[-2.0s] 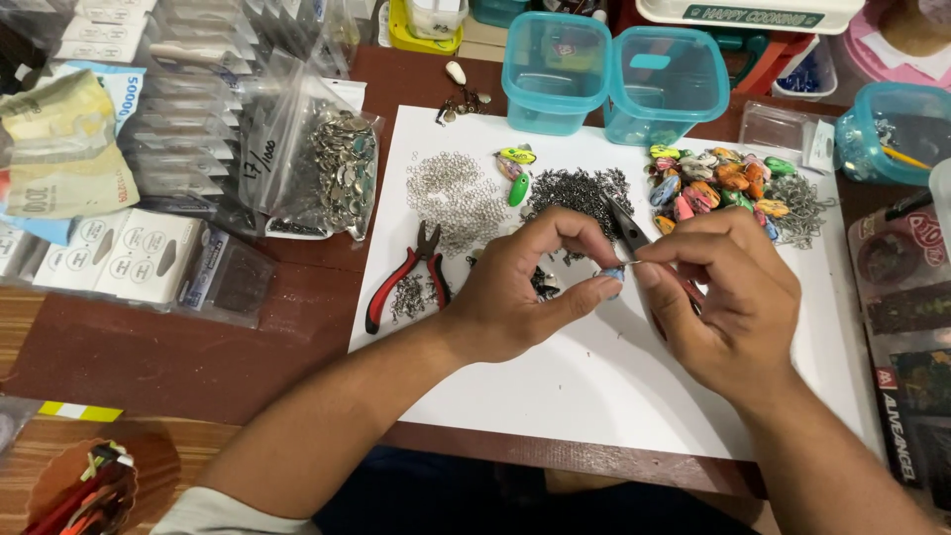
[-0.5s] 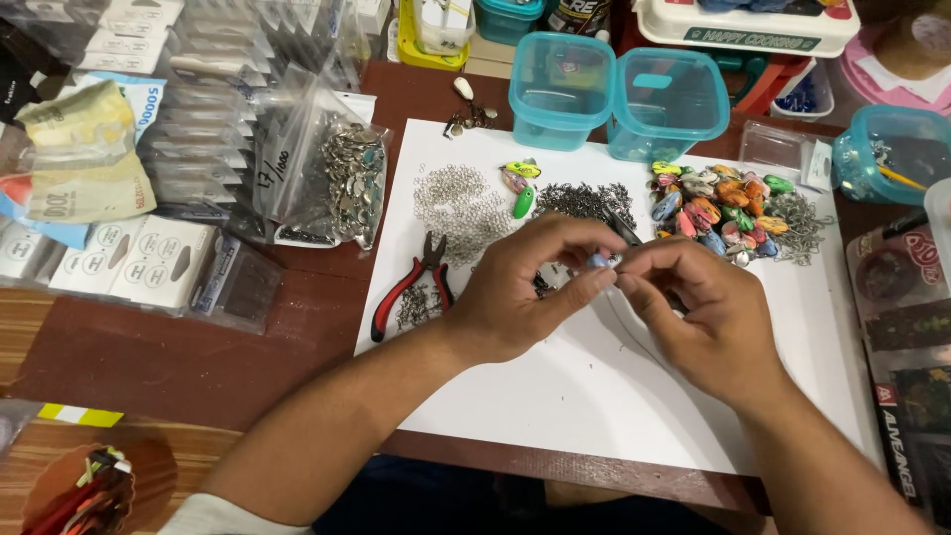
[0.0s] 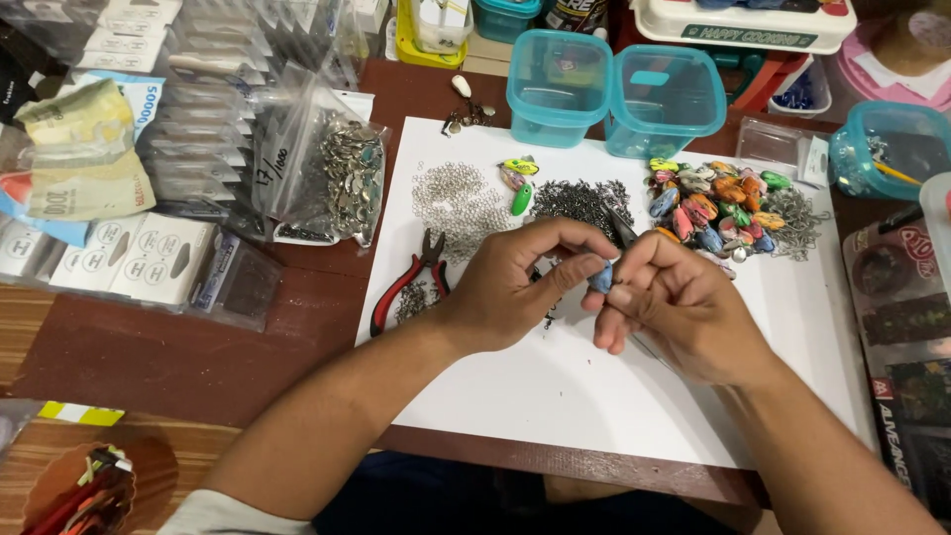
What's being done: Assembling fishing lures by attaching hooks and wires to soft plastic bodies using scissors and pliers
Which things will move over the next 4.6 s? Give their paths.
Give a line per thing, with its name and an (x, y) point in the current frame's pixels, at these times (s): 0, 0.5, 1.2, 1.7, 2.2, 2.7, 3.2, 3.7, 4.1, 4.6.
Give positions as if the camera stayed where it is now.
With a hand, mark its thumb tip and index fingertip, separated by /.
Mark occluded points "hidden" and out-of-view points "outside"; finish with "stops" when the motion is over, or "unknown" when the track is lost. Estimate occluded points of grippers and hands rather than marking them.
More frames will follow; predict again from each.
blue soft plastic frog lure: (602, 278) (601, 269) (603, 261) (620, 251) (621, 250) (615, 251) (613, 250) (609, 260) (602, 273) (600, 279)
left hand: (595, 270)/(606, 257) (590, 258)/(592, 255) (598, 284)/(613, 248) (600, 282)/(592, 191) (593, 270)/(593, 190) (584, 257)/(599, 205) (577, 251)/(599, 223) (597, 272)/(605, 248) (595, 282)/(602, 262) (599, 281)/(603, 267)
right hand: (623, 293)/(621, 287) (620, 290)/(621, 267) (626, 292)/(641, 258) (621, 289)/(656, 256) (617, 292)/(653, 270) (606, 291)/(640, 272) (608, 281)/(632, 265) (628, 274)/(636, 250) (625, 272)/(624, 256) (627, 268)/(628, 257)

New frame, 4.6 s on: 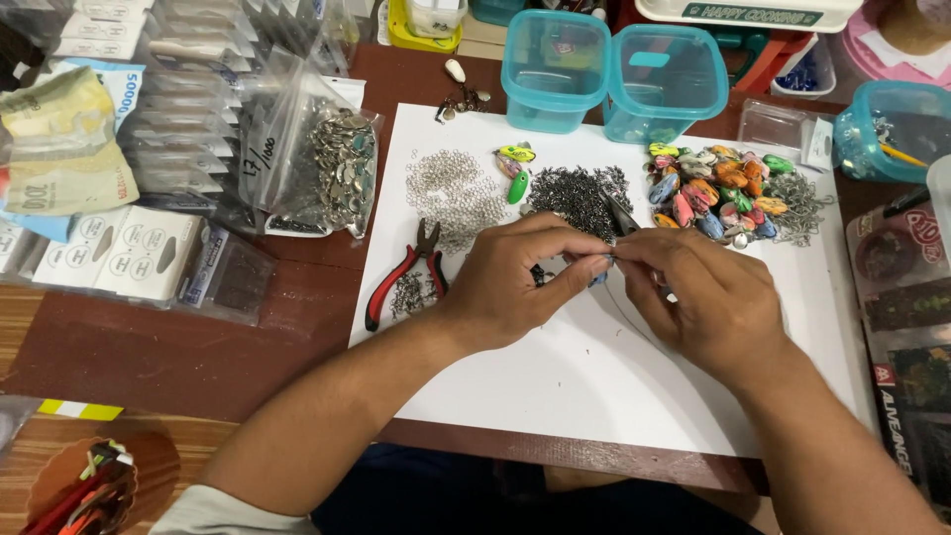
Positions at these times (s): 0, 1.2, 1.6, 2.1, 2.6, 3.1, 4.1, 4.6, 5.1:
blue soft plastic frog lure: (602, 269) (600, 242) (602, 242) (600, 240) (604, 252) (612, 250) (609, 244) (605, 236) (604, 230)
left hand: (600, 271)/(605, 256) (577, 224)/(599, 218) (560, 211)/(591, 199) (587, 242)/(603, 214) (589, 261)/(610, 229) (600, 274)/(615, 239) (589, 256)/(616, 224) (588, 258)/(603, 213) (591, 249)/(601, 208)
right hand: (630, 257)/(631, 246) (600, 261)/(629, 222) (597, 264)/(632, 220) (614, 263)/(634, 221) (628, 269)/(638, 236) (630, 278)/(656, 246) (627, 287)/(651, 233) (616, 272)/(643, 249) (621, 259)/(620, 240)

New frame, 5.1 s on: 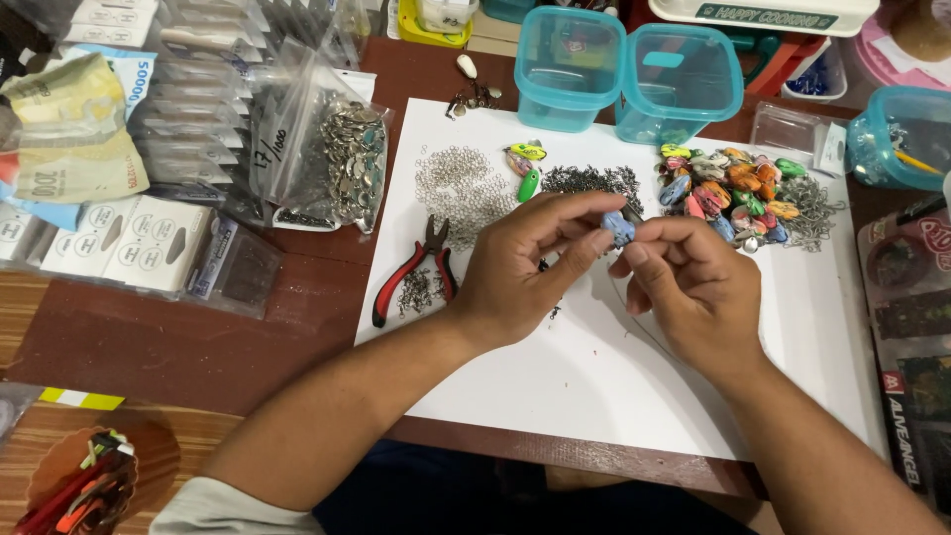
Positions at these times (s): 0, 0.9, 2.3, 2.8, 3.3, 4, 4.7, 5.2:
blue soft plastic frog lure: (617, 229) (611, 221) (619, 245) (624, 250) (622, 248) (623, 245) (613, 242) (597, 209)
left hand: (604, 247)/(615, 207) (607, 255)/(601, 189) (610, 253)/(626, 220) (618, 267)/(632, 233) (619, 272)/(634, 232) (613, 273)/(623, 216) (603, 247)/(616, 218) (583, 235)/(596, 179)
right hand: (633, 259)/(631, 239) (622, 242)/(627, 233) (645, 270)/(651, 238) (644, 277)/(657, 242) (647, 278)/(664, 240) (635, 284)/(663, 244) (607, 277)/(639, 260) (699, 278)/(720, 257)

